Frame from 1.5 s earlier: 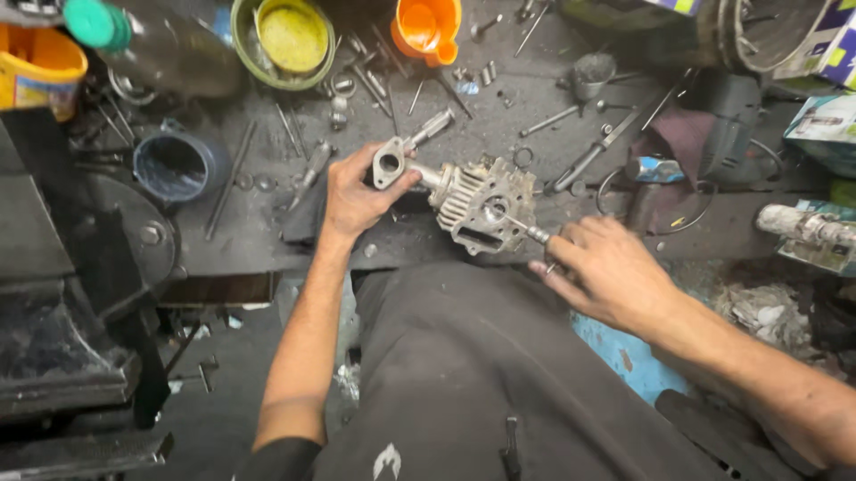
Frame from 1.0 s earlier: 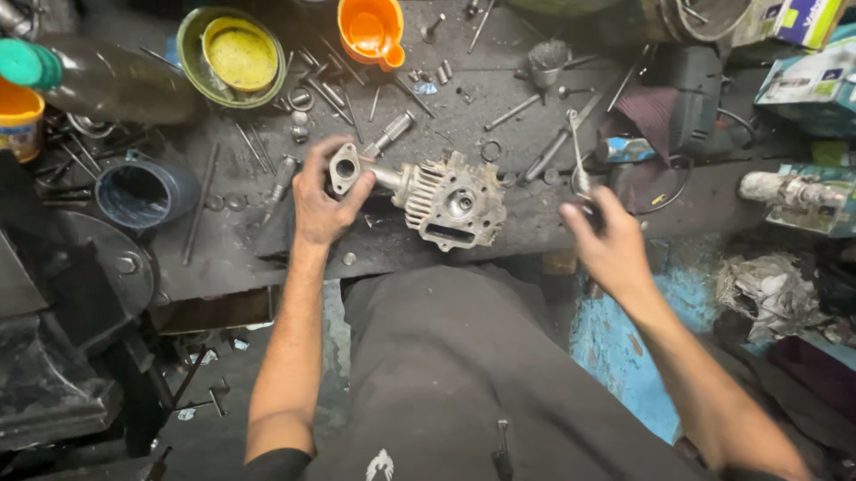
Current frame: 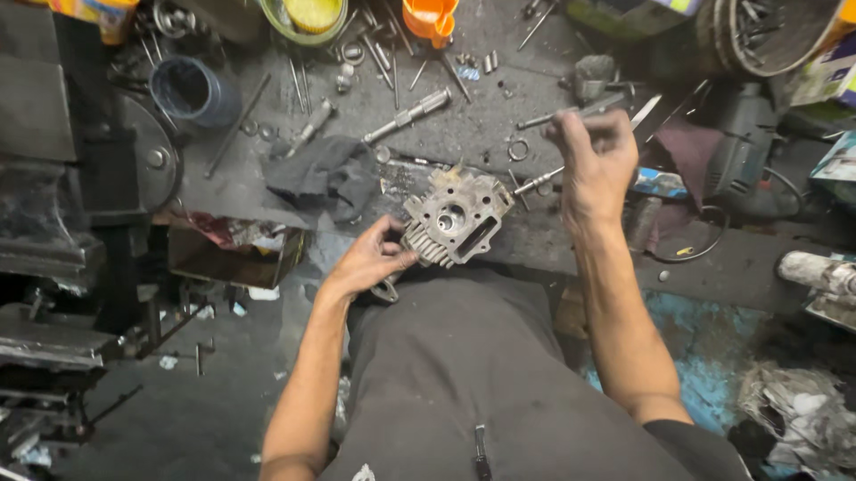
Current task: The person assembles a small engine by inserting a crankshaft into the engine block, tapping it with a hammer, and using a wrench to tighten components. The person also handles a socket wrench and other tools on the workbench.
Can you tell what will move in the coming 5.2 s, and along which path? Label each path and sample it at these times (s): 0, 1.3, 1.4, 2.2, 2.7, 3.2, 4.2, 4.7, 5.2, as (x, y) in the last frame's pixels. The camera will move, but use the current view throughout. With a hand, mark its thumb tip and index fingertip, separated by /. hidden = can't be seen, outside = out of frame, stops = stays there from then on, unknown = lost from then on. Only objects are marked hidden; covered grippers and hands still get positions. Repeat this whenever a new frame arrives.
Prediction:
finned metal cylinder head: (452, 218) (452, 219) (455, 218) (459, 205) (459, 199) (462, 194) stops
steel engine valve: (568, 120) (459, 218) (461, 215) (465, 208) hidden hidden hidden hidden hidden
left hand: (416, 256)/(406, 235) (433, 268)/(408, 253) (434, 268)/(410, 254) (436, 259)/(419, 246) (436, 254)/(416, 243) (439, 248)/(418, 238) (441, 249)/(427, 236) (440, 249)/(434, 231) (437, 247)/(415, 233)
right hand: (566, 115)/(583, 118) (455, 228)/(462, 219) (465, 241)/(463, 218) (469, 241)/(465, 212) (465, 234)/(464, 211) (463, 220)/(461, 209) (465, 220)/(470, 203) (468, 223)/(471, 207) outside

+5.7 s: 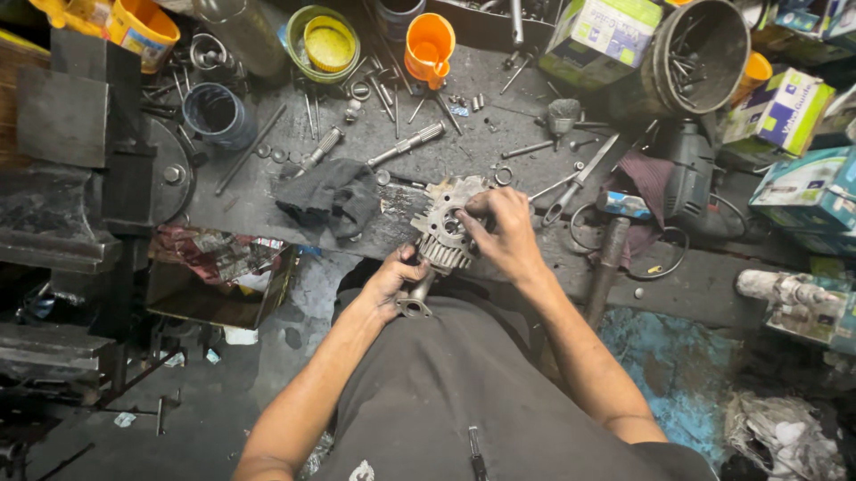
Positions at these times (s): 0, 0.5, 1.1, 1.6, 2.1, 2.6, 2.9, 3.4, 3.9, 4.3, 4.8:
finned metal cylinder head: (452, 222) (449, 220) (448, 217) (447, 216) (456, 220) (434, 196) (429, 199) (439, 192) (430, 193) stops
steel engine valve: (459, 214) (460, 211) hidden hidden (801, 67) hidden hidden hidden hidden hidden hidden
steel engine valve: (584, 143) (584, 143) (584, 143) (584, 143) (584, 143) (590, 143) (593, 144) (599, 144) (473, 194) (444, 193) (443, 197)
left hand: (428, 268)/(409, 255) (428, 266)/(407, 254) (428, 265)/(414, 253) (428, 270)/(417, 251) (428, 264)/(421, 258) (396, 133)/(377, 97) (398, 161)/(384, 134) (406, 176)/(400, 156) (413, 238)/(397, 227) (418, 229)/(402, 216) (421, 231)/(401, 217)
right hand: (462, 220)/(476, 211) (458, 216)/(472, 209) (451, 235)/(454, 226) (455, 232)/(460, 224) (771, 86)/(791, 64) (496, 117)/(519, 107) (577, 117)/(593, 108) (609, 138)/(615, 140) (473, 206)/(480, 185) (442, 198)/(460, 192) (436, 206)/(451, 201)

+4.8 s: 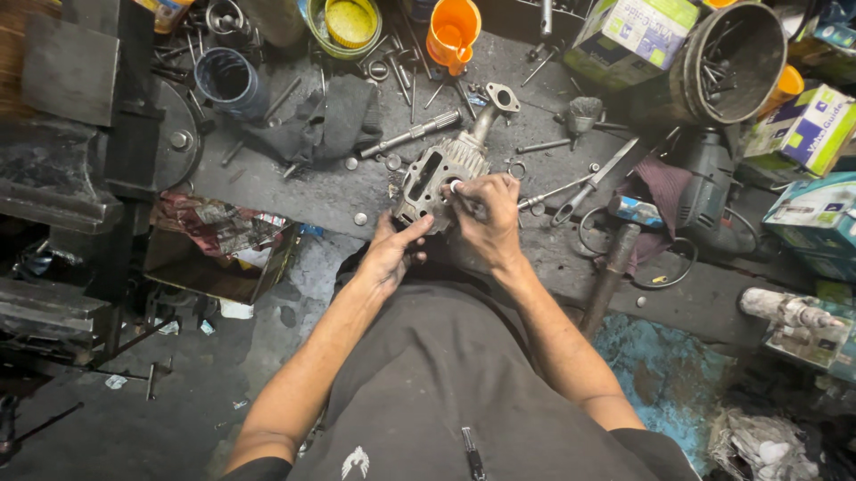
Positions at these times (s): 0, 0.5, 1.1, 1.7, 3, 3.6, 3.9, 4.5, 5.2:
finned metal cylinder head: (439, 182) (440, 182) (440, 183) (439, 182) (441, 181) (439, 185) (438, 183) (445, 187) (508, 185)
left hand: (429, 220)/(409, 204) (430, 222)/(406, 205) (430, 222)/(414, 208) (429, 222)/(415, 203) (433, 222)/(412, 201) (433, 221)/(414, 198) (431, 222)/(414, 198) (396, 203)/(385, 181) (431, 192)/(466, 185)
right hand: (446, 196)/(463, 192) (445, 216)/(454, 203) (449, 219)/(455, 193) (448, 231)/(448, 192) (460, 216)/(459, 187) (455, 212)/(462, 184) (452, 218)/(451, 194) (459, 236)/(503, 177) (575, 205)/(568, 134)

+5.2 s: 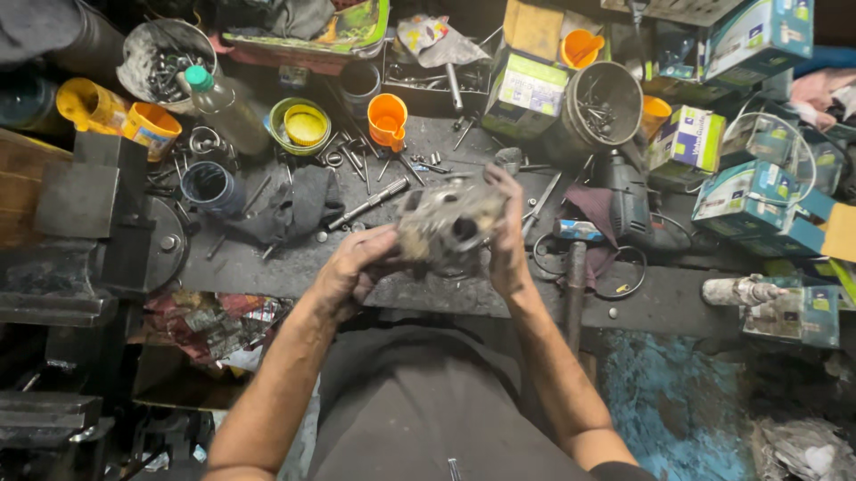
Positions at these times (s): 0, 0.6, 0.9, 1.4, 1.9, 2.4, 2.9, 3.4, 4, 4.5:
finned metal cylinder head: (451, 224) (564, 156) (621, 189) (654, 186) (605, 155) (594, 151) (593, 216) (628, 229) (543, 220) (418, 222)
steel engine valve: hidden hidden hidden hidden hidden hidden hidden (631, 221) (550, 229) (416, 224)
left hand: (386, 240)/(418, 233) (505, 224)/(458, 119) (590, 313)/(684, 148) (610, 264)/(708, 129) (574, 223)/(687, 22) (556, 225)/(650, 27) (486, 321)/(624, 213) (532, 359)/(611, 236) (469, 322)/(483, 293) (370, 228)/(373, 210)
right hand: (506, 228)/(490, 177) (702, 199)/(651, 129) (710, 217)/(664, 127) (765, 193)/(708, 88) (705, 151)/(654, 73) (591, 179)/(666, 146) (684, 205)/(729, 152) (661, 219)/(720, 165) (584, 274)/(669, 208) (431, 265)/(467, 216)

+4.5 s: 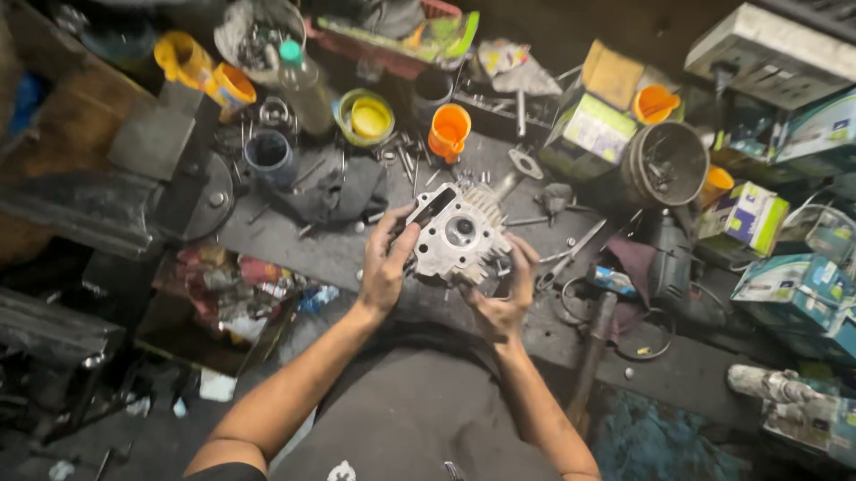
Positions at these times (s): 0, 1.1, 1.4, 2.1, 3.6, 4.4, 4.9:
finned metal cylinder head: (459, 237) (435, 280) (433, 281) (434, 270) (113, 240) (121, 239) (133, 237)
steel engine valve: (456, 238) (438, 288) (582, 261) hidden hidden hidden hidden
bench vise handle: hidden hidden hidden hidden (31, 335) (123, 337) (158, 372)
left hand: (411, 232)/(416, 215) (405, 301)/(398, 291) (404, 300)/(401, 285) (387, 290)/(394, 281) outside/(4, 342) (148, 296)/(149, 298) (163, 380)/(146, 357)
right hand: (461, 282)/(507, 243) (430, 295)/(444, 277) (577, 261)/(582, 251) (511, 197)/(522, 190) (215, 296)/(195, 286) (214, 302)/(198, 278) (230, 294)/(218, 260)

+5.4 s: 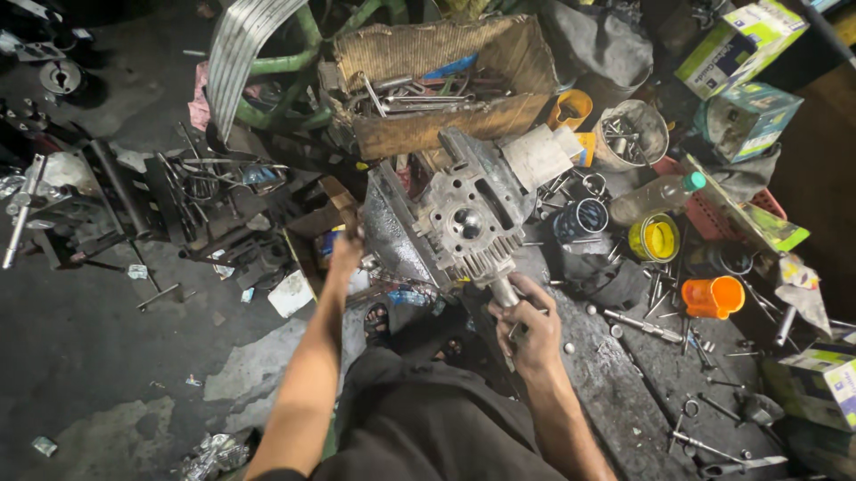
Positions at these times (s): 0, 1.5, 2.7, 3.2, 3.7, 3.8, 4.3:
finned metal cylinder head: (467, 224) (456, 229) (450, 211) (459, 221) stops
steel-handled tool with thin pilot rod: (785, 325) (785, 325) (785, 325) (785, 325) (785, 325) (785, 325) (819, 345)
left hand: (360, 215)/(340, 195) (379, 200)/(400, 203) unknown
right hand: (512, 313)/(499, 277) (494, 313)/(477, 284) (469, 276)/(468, 243) (480, 283)/(476, 243) (685, 302)/(677, 301) (777, 311)/(780, 313) (822, 334)/(825, 355)

